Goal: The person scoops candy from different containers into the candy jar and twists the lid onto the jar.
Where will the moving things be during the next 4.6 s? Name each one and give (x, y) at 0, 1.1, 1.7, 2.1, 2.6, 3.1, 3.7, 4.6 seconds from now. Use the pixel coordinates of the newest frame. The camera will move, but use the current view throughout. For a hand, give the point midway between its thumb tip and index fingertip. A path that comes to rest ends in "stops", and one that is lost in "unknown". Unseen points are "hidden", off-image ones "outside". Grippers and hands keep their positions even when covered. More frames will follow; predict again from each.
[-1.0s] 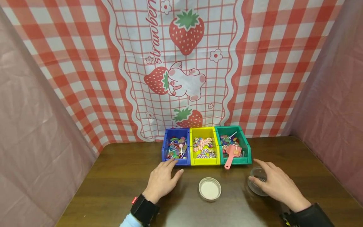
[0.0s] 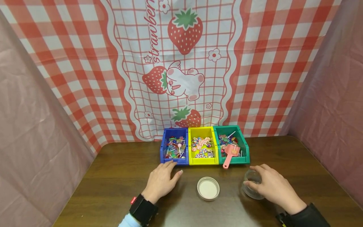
clear glass jar: (254, 184) (237, 196) (228, 200) (222, 204) (219, 206) (216, 208) stops
right hand: (249, 176) (231, 188) (221, 192) (216, 197) (214, 199) (210, 202) (209, 202) (233, 161)

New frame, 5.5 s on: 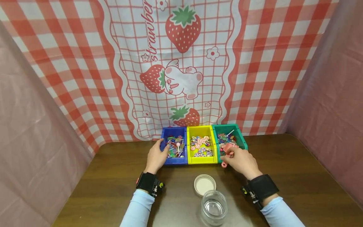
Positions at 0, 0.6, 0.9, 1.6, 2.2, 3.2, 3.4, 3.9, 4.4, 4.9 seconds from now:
pink plastic scoop: (228, 149) (229, 150) (232, 145) stops
right hand: (226, 155) (232, 152) (238, 151) (242, 145) (242, 142) (238, 135) (236, 138) (234, 139) (236, 139) (240, 139)

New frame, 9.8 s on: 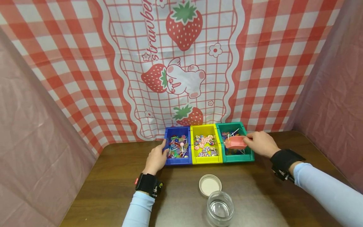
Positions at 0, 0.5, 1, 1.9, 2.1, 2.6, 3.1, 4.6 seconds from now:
pink plastic scoop: (237, 143) (238, 140) (238, 141) (228, 168) (229, 178) (230, 191) (229, 194) (231, 168)
right hand: (249, 141) (250, 140) (249, 141) (240, 165) (240, 173) (241, 182) (237, 185) (241, 162)

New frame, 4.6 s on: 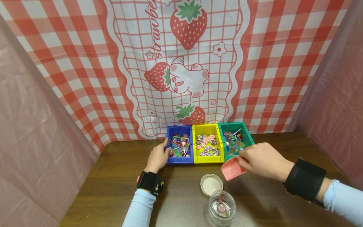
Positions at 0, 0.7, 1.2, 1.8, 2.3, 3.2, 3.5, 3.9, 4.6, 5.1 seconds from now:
pink plastic scoop: (233, 168) (239, 143) (240, 143) (238, 146) (241, 146) (237, 148) stops
right hand: (244, 162) (248, 139) (248, 141) (244, 141) (246, 142) (244, 145) (244, 146) stops

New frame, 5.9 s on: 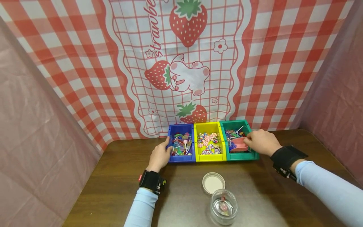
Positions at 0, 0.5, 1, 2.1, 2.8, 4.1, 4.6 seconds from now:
pink plastic scoop: (239, 145) (239, 143) (239, 144) (242, 140) (240, 139) (233, 187) (232, 190)
right hand: (250, 142) (250, 142) (250, 143) (253, 140) (251, 140) (241, 178) (239, 181)

